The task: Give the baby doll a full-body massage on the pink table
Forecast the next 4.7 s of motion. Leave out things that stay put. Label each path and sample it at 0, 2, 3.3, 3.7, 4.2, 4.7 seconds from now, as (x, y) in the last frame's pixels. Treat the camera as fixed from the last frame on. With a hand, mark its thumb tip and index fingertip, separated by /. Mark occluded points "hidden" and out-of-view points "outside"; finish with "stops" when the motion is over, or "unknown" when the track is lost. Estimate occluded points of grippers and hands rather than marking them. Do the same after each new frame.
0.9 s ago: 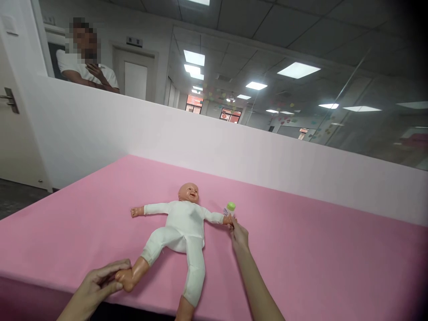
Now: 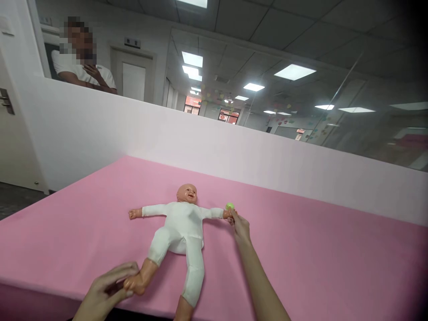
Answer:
left hand: (135, 288)/(137, 272) (162, 196)/(157, 192) (163, 194)/(158, 191) (189, 206)/(189, 207) (159, 195)/(155, 195) (164, 195)/(160, 192)
right hand: (228, 208)/(229, 214) (225, 298)/(220, 287) (222, 289)/(216, 280) (202, 248)/(191, 242) (225, 303)/(217, 291) (220, 285)/(213, 277)

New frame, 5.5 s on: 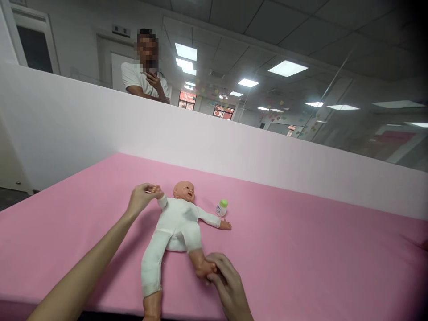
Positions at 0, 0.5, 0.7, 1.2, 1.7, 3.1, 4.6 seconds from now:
left hand: (162, 193)/(159, 191) (145, 194)/(140, 197) (164, 195)/(160, 193) (167, 200)/(162, 198) (140, 198)/(134, 202) (141, 196)/(136, 199) (156, 195)/(152, 195)
right hand: (212, 268)/(205, 265) (216, 302)/(210, 291) (211, 272)/(203, 265) (203, 254)/(197, 249) (216, 305)/(209, 295) (219, 295)/(211, 286) (209, 281)/(203, 272)

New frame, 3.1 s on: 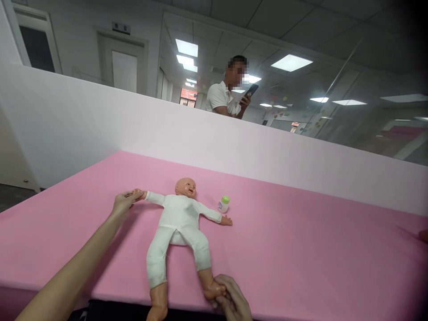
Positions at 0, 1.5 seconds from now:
left hand: (144, 192)/(139, 195) (159, 191)/(154, 191)
right hand: (220, 287)/(213, 278) (211, 274)/(206, 264)

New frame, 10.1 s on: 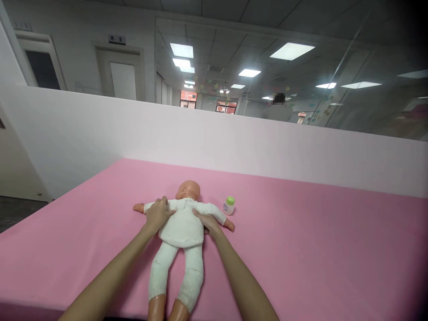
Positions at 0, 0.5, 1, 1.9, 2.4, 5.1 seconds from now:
left hand: (172, 209)/(169, 205) (193, 196)/(187, 185) (189, 196)/(181, 183) (196, 211)/(186, 191) unknown

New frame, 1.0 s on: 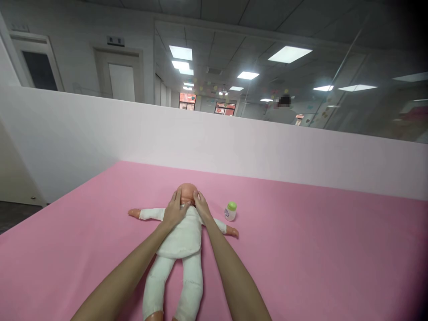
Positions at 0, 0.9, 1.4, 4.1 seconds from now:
left hand: (189, 201)/(180, 188) (196, 218)/(185, 197) unknown
right hand: (193, 191)/(192, 189) (192, 204)/(193, 192) (235, 197)/(233, 192) (190, 209)/(189, 208)

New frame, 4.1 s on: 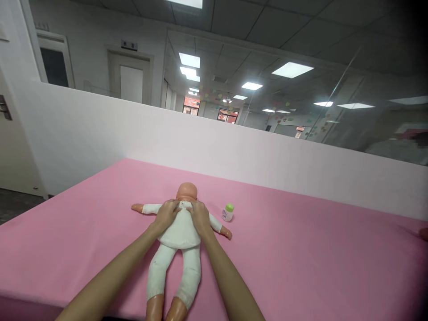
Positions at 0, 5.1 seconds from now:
left hand: (178, 207)/(181, 205) (181, 213)/(180, 218)
right hand: (190, 207)/(189, 206) (189, 214)/(186, 220)

